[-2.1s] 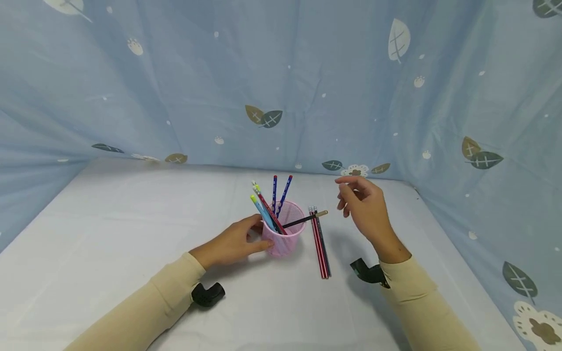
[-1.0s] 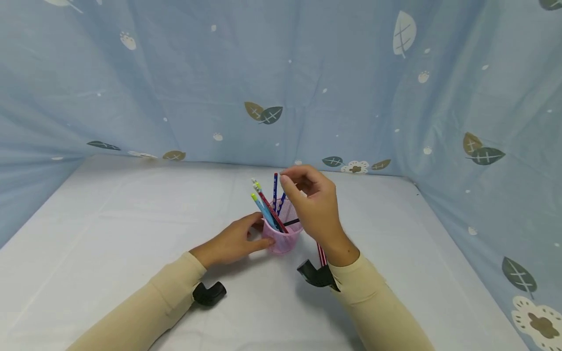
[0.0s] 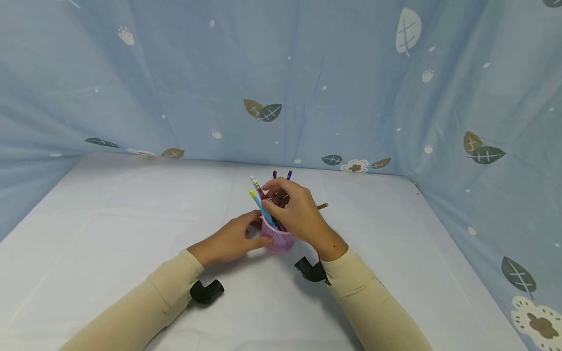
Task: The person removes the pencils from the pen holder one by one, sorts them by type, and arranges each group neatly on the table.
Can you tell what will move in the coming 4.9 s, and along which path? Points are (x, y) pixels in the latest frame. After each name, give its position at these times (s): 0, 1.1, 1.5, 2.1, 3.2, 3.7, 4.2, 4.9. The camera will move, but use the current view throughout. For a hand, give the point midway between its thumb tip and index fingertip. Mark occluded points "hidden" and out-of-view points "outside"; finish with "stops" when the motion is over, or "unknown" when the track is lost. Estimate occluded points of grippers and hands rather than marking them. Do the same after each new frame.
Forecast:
red striped pencil: (269, 205) (275, 199) (283, 193) (290, 183) (326, 188) (339, 186) (335, 193) (325, 217)
right hand: (260, 198) (266, 192) (275, 179) (290, 163) (329, 161) (341, 157) (335, 168) (319, 195)

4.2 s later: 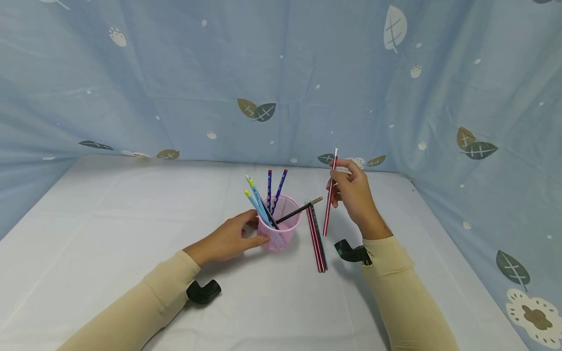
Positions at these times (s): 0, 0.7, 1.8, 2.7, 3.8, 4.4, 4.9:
red striped pencil: (330, 192) (321, 215) (321, 231) (323, 236) stops
right hand: (330, 167) (315, 194) (312, 213) (312, 214) (316, 186) (323, 168) (284, 174)

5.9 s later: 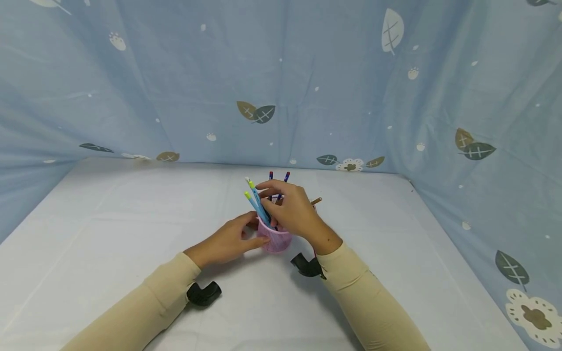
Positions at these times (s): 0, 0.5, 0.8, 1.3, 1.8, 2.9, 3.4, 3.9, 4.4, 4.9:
dark navy striped pencil: (263, 206) (261, 203) (260, 202) (267, 200) (275, 191) (316, 176) (336, 187) (336, 192) (328, 202) (325, 210)
right hand: (256, 197) (255, 199) (254, 199) (258, 191) (268, 176) (324, 150) (344, 161) (342, 165) (328, 175) (323, 185)

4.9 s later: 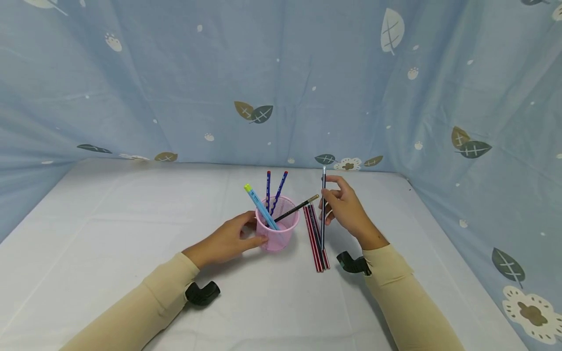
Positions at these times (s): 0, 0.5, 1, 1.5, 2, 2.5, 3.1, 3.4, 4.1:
dark navy striped pencil: (323, 210) (322, 218) (322, 225) (323, 233) (321, 236) (323, 236) (330, 262) stops
right hand: (321, 184) (318, 193) (316, 203) (314, 211) (313, 213) (314, 213) (314, 212) (313, 204) (286, 216)

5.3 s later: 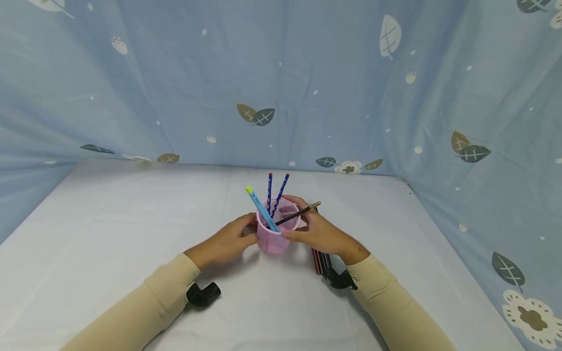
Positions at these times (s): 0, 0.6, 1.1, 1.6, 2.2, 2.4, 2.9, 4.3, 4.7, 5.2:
light blue pencil with yellow-green eraser: (263, 209) (263, 209) (263, 209) (256, 208) (256, 209) (256, 206) (253, 199) (235, 194) (237, 209) (233, 220)
left hand: (261, 228) (249, 210) (254, 208) (254, 209) (252, 206) (251, 204) (244, 194) (219, 177) (229, 193) (229, 206)

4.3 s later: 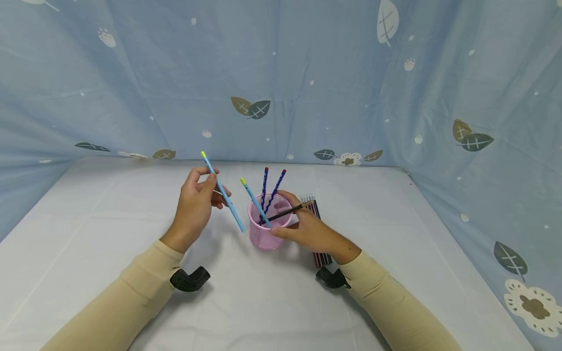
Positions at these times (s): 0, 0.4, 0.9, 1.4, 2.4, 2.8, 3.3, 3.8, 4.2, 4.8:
light blue pencil with yellow-green eraser: (223, 191) (228, 207) (225, 218) (224, 225) (212, 240) stops
left hand: (215, 173) (226, 189) (226, 202) (226, 210) (225, 206) (239, 194) (249, 198) (250, 201) (250, 205) (249, 206)

